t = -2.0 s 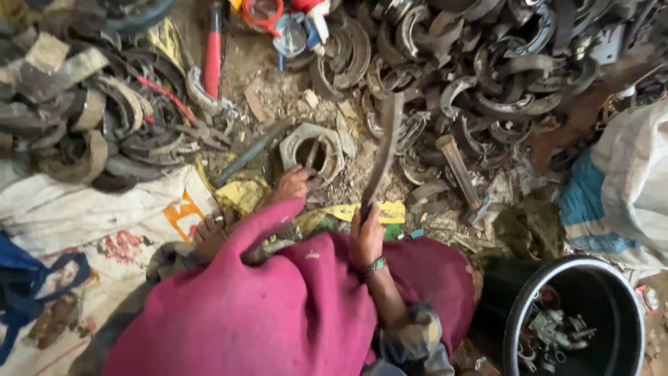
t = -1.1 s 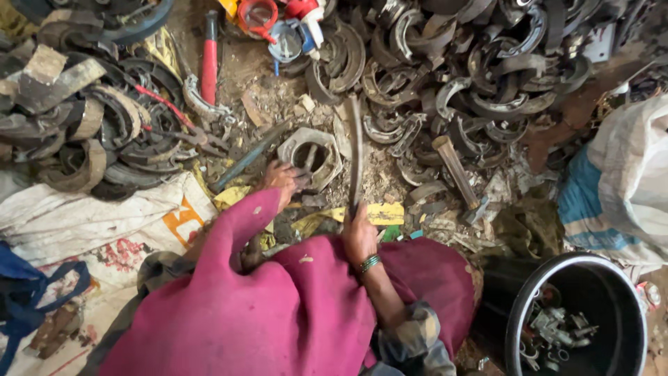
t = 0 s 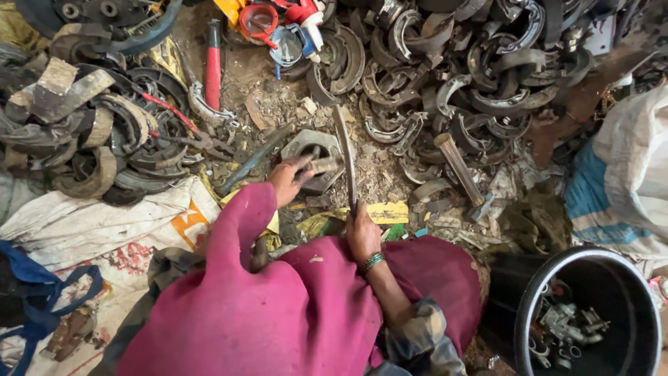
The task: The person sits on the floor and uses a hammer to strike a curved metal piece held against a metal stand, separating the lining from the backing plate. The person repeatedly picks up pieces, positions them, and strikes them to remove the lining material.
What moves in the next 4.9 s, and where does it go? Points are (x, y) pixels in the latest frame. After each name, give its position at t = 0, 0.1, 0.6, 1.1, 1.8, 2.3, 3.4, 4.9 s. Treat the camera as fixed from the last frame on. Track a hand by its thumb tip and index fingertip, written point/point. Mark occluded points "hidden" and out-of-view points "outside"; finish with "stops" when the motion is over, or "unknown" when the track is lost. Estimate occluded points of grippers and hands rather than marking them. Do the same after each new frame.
curved machete-like blade: (348, 162) (347, 162) (540, 219) (458, 134) (542, 180) (445, 132) (347, 170) (515, 150)
left hand: (313, 173)/(314, 155) (314, 174)/(316, 151) (310, 173)/(318, 155) (298, 172)/(310, 155) (290, 177)/(306, 154) (288, 177)/(294, 164) (298, 203)/(304, 163) (304, 187)/(303, 173)
right hand: (349, 216)/(359, 205) (349, 215)/(357, 206) (435, 207)/(442, 200) (401, 208)/(412, 201) (426, 199)/(437, 190) (389, 208)/(402, 199) (357, 218)/(365, 209) (403, 209)/(413, 206)

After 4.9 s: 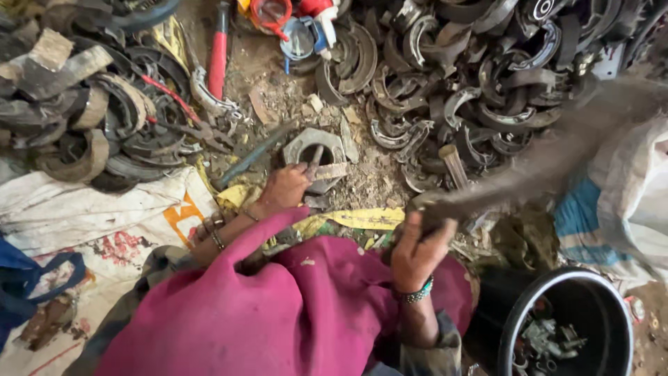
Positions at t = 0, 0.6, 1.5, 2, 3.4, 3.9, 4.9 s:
curved machete-like blade: (527, 175) (545, 189) (372, 174) (419, 173) (377, 170) (376, 172) (386, 175)
curved brake shoe with lining: (328, 171) (330, 174) (314, 164) (315, 167) (333, 190) (329, 190) (319, 195)
left hand: (307, 188)/(307, 174) (308, 201)/(310, 172) (290, 180)/(293, 170) (287, 169)/(294, 158) (291, 208)/(309, 188) (285, 197)/(312, 180) (260, 205)/(260, 182)
right hand: (409, 222)/(419, 219) (415, 218)/(424, 211) (365, 222)/(372, 217) (377, 209)/(385, 206) (368, 212)/(377, 205) (367, 214)/(375, 205) (368, 223)/(378, 211)

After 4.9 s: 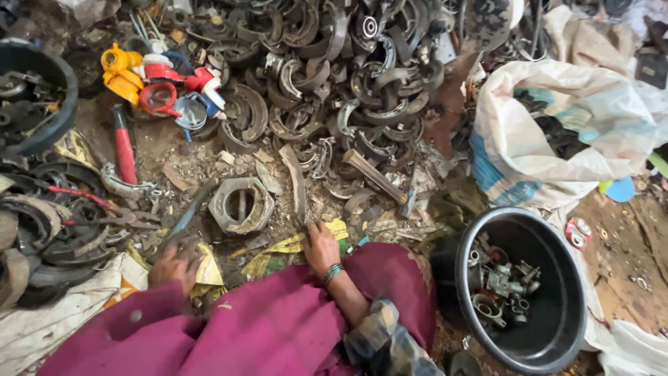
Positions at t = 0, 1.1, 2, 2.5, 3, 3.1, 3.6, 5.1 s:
curved machete-like blade: (299, 190) (292, 218) (292, 218) (292, 218) (292, 218) (292, 218) (292, 218) (313, 171)
left hand: (202, 259)/(196, 239) (200, 298)/(199, 283) (126, 356)/(125, 341) outside outside outside (252, 206)/(251, 196) (242, 219)/(237, 203)
right hand: (304, 238)/(309, 224) (277, 328)/(281, 324) outside (475, 370)/(468, 311) (340, 359)/(325, 316) (338, 358)/(320, 321) (335, 322)/(326, 300) (307, 236)/(318, 229)

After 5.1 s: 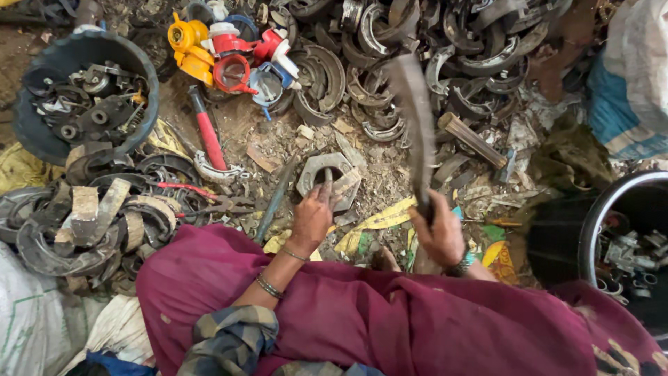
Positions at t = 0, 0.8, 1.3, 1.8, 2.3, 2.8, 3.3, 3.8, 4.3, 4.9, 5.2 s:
curved machete-like blade: (420, 141) (440, 169) (547, 164) (550, 147) (522, 107) (453, 119) (422, 130) (398, 148) (393, 159) (400, 147) (356, 183)
left hand: (338, 197)/(329, 179) (335, 205)/(328, 191) (331, 207)/(329, 194) (332, 207)/(330, 196) (330, 209)/(330, 190) (331, 207)/(330, 189) (329, 205)/(329, 191) (335, 206)/(331, 192) stops
right hand: (414, 213)/(425, 204) (408, 217)/(415, 209) (424, 201)/(431, 194) (435, 191)/(441, 185) (443, 194)/(448, 194) (426, 199)/(437, 197) (421, 206)/(431, 200) (415, 211)/(425, 207) (409, 218)/(419, 210) (413, 219)/(424, 211) (397, 230)/(404, 220)

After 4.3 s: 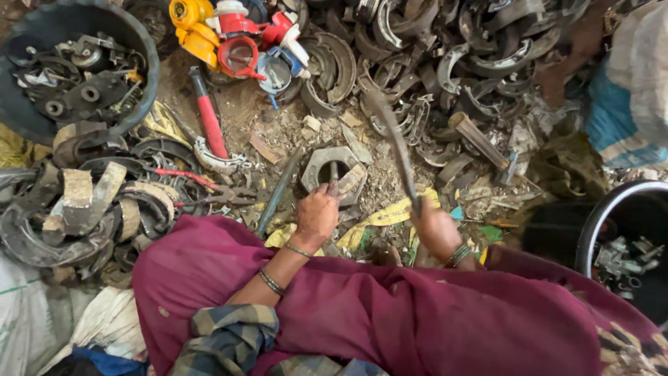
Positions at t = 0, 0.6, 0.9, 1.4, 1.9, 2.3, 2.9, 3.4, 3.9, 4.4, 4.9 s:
curved machete-like blade: (399, 151) (409, 140) (360, 173) (375, 172) (444, 166) (508, 162) (524, 164) (513, 161) (386, 182) (406, 165) (392, 165)
left hand: (340, 198)/(335, 183) (335, 200)/(332, 189) (336, 199)/(334, 184) (333, 201)/(334, 191) (332, 202)/(331, 197) (332, 201)/(331, 197) (341, 194)/(336, 183) (340, 194)/(337, 183) (343, 193)/(335, 169) (338, 193)/(333, 176) (334, 194)/(333, 179)
right hand: (410, 210)/(420, 203) (415, 212)/(426, 205) (398, 222)/(405, 212) (404, 216)/(410, 211) (414, 214)/(421, 201) (432, 206)/(437, 200) (432, 204)/(435, 207) (428, 206)/(437, 195) (402, 232)/(414, 224) (411, 219)/(418, 215) (407, 210)/(415, 200)

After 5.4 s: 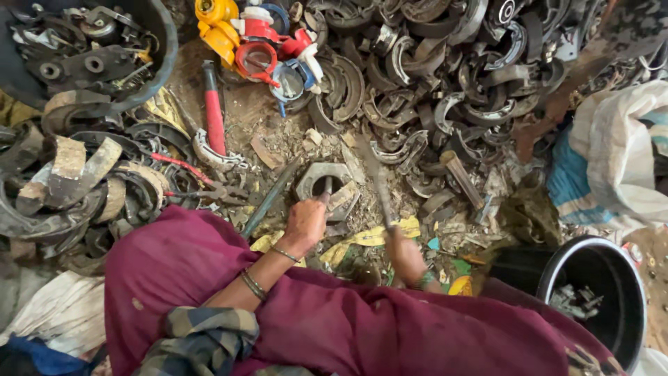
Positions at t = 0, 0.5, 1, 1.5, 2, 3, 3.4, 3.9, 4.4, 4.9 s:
curved machete-like blade: (379, 188) (378, 188) (381, 193) (379, 191) (374, 199) (360, 198) (464, 226) (476, 213) (410, 186) (427, 168)
left hand: (325, 211)/(324, 200) (324, 214)/(326, 201) (322, 216)/(327, 202) (321, 217)/(324, 204) (322, 211)/(323, 201) (325, 217)/(326, 215) (326, 215)/(326, 214) (322, 216)/(322, 214) (328, 211)/(330, 199) (327, 214)/(330, 198)
right hand: (394, 231)/(399, 229) (391, 232)/(398, 229) (393, 234)/(399, 231) (387, 233)/(395, 232) (386, 236)/(394, 232) (386, 234)/(392, 232) (404, 233)/(404, 229) (416, 232)/(414, 226) (402, 235)/(410, 229) (411, 229)/(415, 227)

